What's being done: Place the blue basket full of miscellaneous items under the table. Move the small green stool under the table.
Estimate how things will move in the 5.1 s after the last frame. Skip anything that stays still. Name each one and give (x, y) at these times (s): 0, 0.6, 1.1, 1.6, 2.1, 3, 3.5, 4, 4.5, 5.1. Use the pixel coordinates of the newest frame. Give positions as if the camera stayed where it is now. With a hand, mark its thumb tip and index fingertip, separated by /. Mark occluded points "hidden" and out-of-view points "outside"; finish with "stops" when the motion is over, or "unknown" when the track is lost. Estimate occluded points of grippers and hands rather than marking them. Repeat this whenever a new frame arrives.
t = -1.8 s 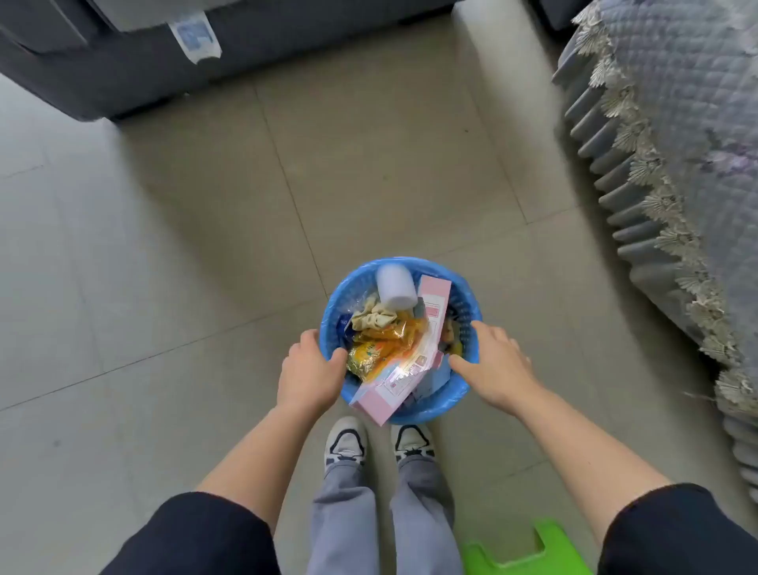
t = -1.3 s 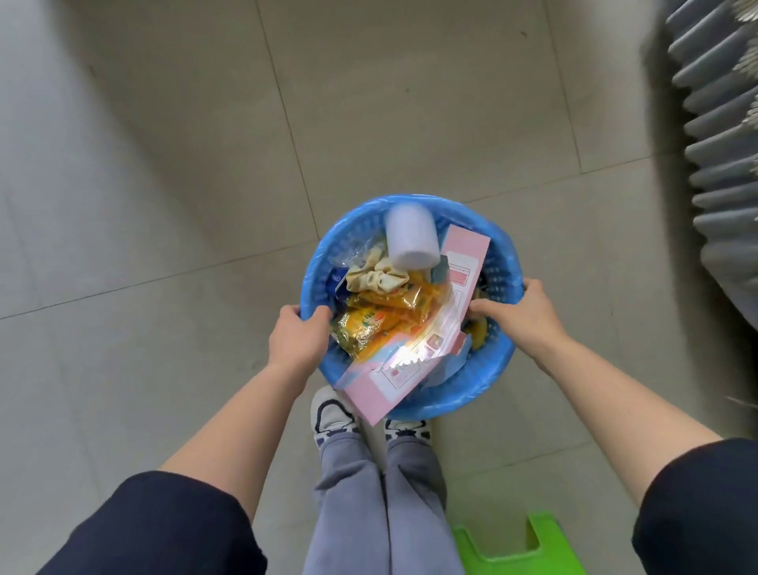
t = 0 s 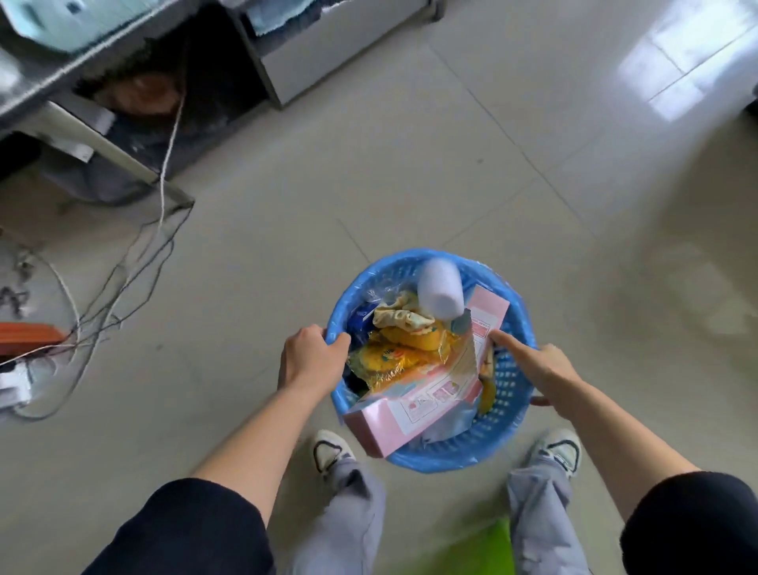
blue plastic basket of items: (430, 360) (178, 297) (52, 266) (5, 242) (13, 240) (27, 240) stops
small green stool: (476, 552) (476, 552) (476, 552) (476, 552) (476, 552) (476, 552) (476, 552) (476, 552) outside (478, 560)
left hand: (338, 333)/(332, 356) (27, 288)/(21, 307) outside outside outside (110, 419)/(131, 382) outside outside outside outside
right hand: (488, 329)/(508, 357) (168, 230)/(213, 260) (5, 207)/(38, 216) outside outside/(5, 211) (115, 490)/(174, 454) outside outside outside outside

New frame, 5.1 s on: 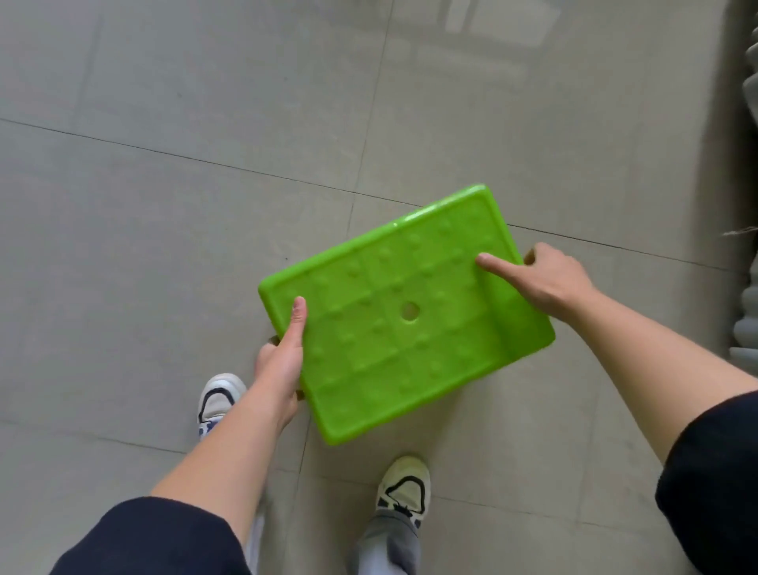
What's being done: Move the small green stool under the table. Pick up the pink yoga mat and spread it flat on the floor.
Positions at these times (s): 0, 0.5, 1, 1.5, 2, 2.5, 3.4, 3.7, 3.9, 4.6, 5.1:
small green stool: (409, 312) (283, 316) outside outside outside outside outside outside outside hidden hidden
left hand: (304, 296)/(316, 323) (33, 252)/(102, 298) unknown
right hand: (476, 252)/(515, 270) (280, 233)/(330, 256) unknown

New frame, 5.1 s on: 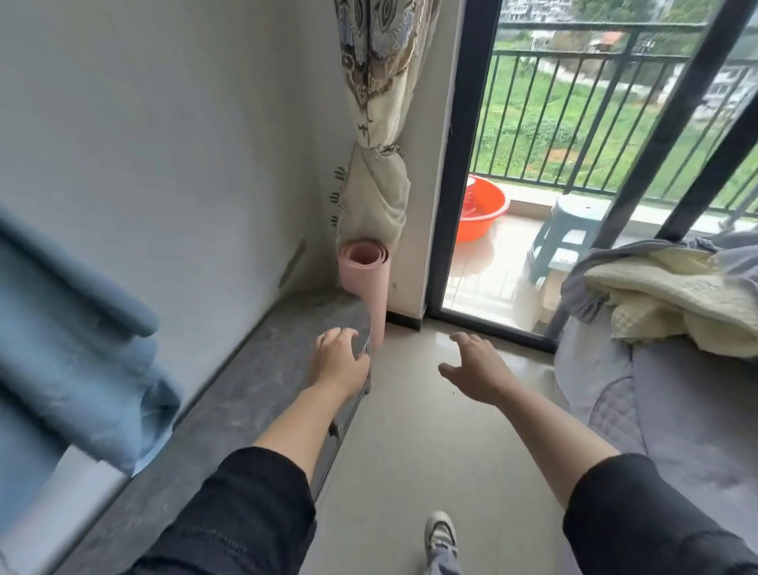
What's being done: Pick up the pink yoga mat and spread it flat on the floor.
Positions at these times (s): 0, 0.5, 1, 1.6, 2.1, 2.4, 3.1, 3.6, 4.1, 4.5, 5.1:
pink yoga mat: (366, 279) (366, 279) (366, 279) (366, 276) (385, 274) (417, 300) (563, 520) outside outside hidden outside
left hand: (359, 353)/(354, 333) (375, 259)/(366, 252) (359, 251)/(355, 245) (356, 276)/(358, 267) (385, 272)/(377, 270) (412, 297)/(404, 296) (528, 512)/(535, 492) outside outside unknown
right hand: (442, 364)/(454, 334) (425, 264)/(427, 251) (395, 250)/(395, 242) (380, 277)/(374, 265) (397, 264)/(395, 265) (423, 282)/(427, 291) (592, 529)/(595, 566) outside unknown

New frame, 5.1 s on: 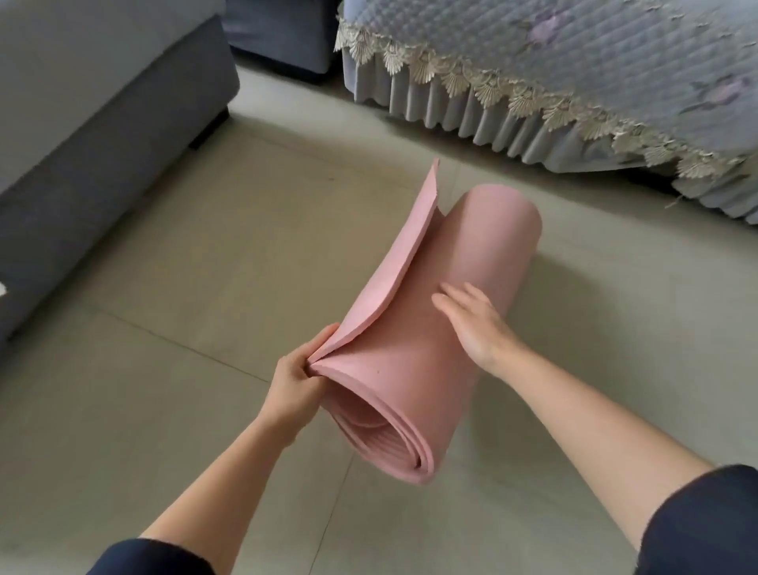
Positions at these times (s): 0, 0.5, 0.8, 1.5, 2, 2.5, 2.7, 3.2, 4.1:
pink yoga mat: (429, 326) (419, 366) (418, 374) (432, 397) (477, 416) (575, 424) (599, 445) (620, 459) (734, 475)
left hand: (331, 381)/(350, 325) (304, 478)/(336, 450) (316, 386)/(301, 346) (325, 412)/(337, 371) (371, 411)/(364, 393) (601, 464)/(600, 434) (626, 509)/(616, 469) (626, 508)/(610, 455) (728, 508)/(719, 469)
right hand: (437, 296)/(438, 281) (355, 364)/(360, 348) (368, 375)/(364, 355) (438, 381)/(438, 374) (574, 425)/(589, 382) (712, 471)/outside (722, 493)/outside (713, 528)/(716, 478) outside

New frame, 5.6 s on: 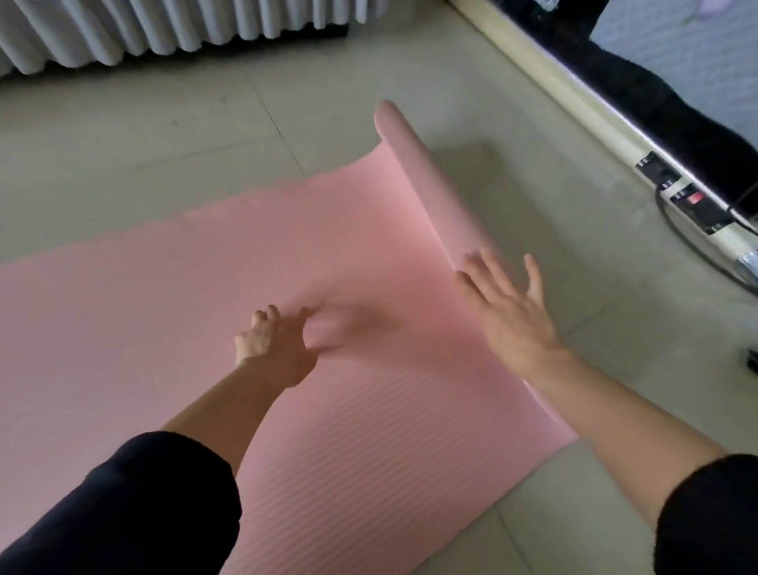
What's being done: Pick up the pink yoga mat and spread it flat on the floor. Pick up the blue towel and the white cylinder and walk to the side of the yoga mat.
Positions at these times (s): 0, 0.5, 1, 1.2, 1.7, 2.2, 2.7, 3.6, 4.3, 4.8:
pink yoga mat: (261, 356) (365, 317) (347, 296) (344, 293) (369, 300) (332, 355) (167, 471) outside outside outside
left hand: (319, 344)/(311, 304) (362, 290)/(333, 268) (368, 285)/(341, 267) (367, 285)/(341, 271) (371, 285)/(343, 268) (365, 324)/(353, 295) outside/(108, 522) outside outside unknown
right hand: (498, 311)/(463, 267) (512, 267)/(529, 244) (430, 203)/(454, 182) (410, 180)/(428, 160) (488, 265)/(506, 240) (547, 353)/(567, 332) outside/(256, 537) outside outside unknown

